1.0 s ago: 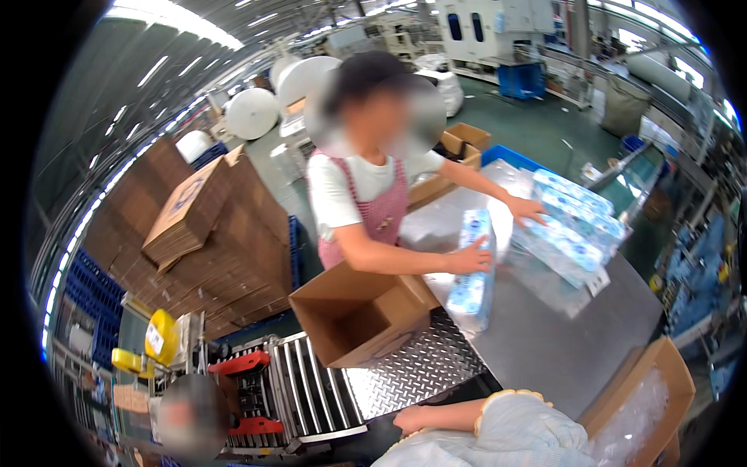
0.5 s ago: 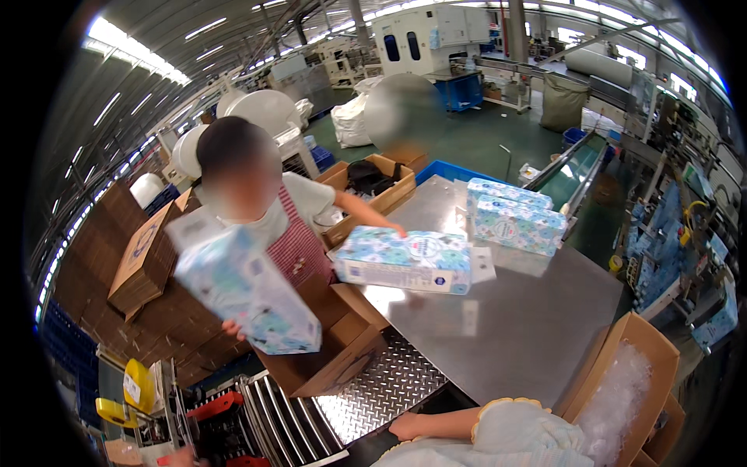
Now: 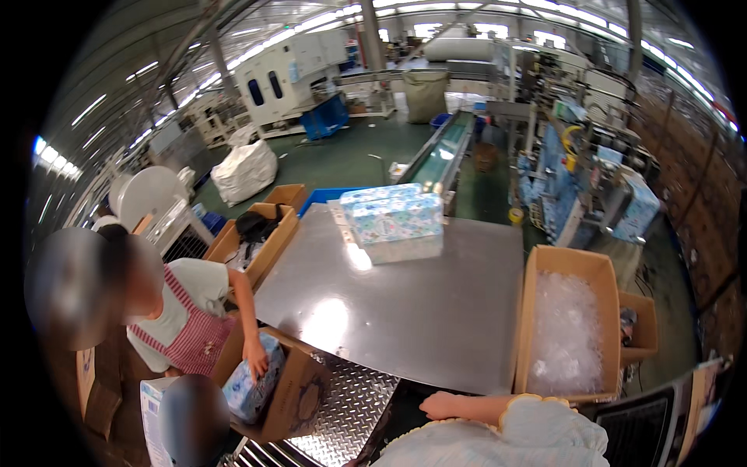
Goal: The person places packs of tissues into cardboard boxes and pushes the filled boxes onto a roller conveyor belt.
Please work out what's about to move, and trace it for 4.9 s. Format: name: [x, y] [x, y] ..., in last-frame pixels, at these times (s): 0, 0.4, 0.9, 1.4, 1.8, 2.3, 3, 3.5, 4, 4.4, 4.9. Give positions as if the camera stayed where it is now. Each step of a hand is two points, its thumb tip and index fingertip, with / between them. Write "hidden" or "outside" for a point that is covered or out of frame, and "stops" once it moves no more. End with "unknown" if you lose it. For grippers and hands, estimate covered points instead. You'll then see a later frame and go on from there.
left hand: [373, 459]/[368, 453] outside [376, 447]/[372, 437] [423, 458]/[422, 448] [418, 445]/[420, 435] [413, 454]/[415, 444] [491, 414]/[494, 405] [548, 368]/[551, 355] [537, 359]/[540, 347] [547, 295]/[540, 286] [529, 304]/[516, 293]
right hand: [430, 417]/[429, 411] [476, 414]/[476, 398] [590, 356]/[602, 347] [528, 363]/[550, 348] [560, 387]/[572, 382] [553, 391]/[568, 379] [577, 364]/[588, 364] [541, 373]/[546, 372] [559, 291]/[566, 287] [554, 337]/[549, 325] [561, 305]/[572, 300]

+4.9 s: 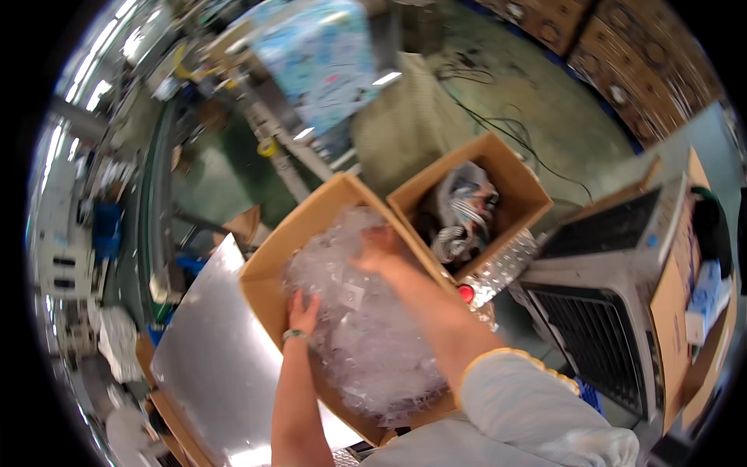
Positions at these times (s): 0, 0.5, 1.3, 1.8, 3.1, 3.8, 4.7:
drink bottle with amber liquid and pale pink label: hidden [481, 270] [481, 270] [481, 270] [481, 270] hidden [537, 406]
left hand: [317, 297]/[299, 289] [315, 321]/[317, 313] [341, 359]/[333, 337] [349, 411]/[349, 402] [473, 446]/[477, 441] [418, 458]/[419, 454] outside
right hand: [352, 259]/[365, 229] [336, 339]/[337, 317] [371, 371]/[359, 342] [397, 410]/[389, 402] [558, 359]/[557, 353] [470, 267]/[489, 255] outside

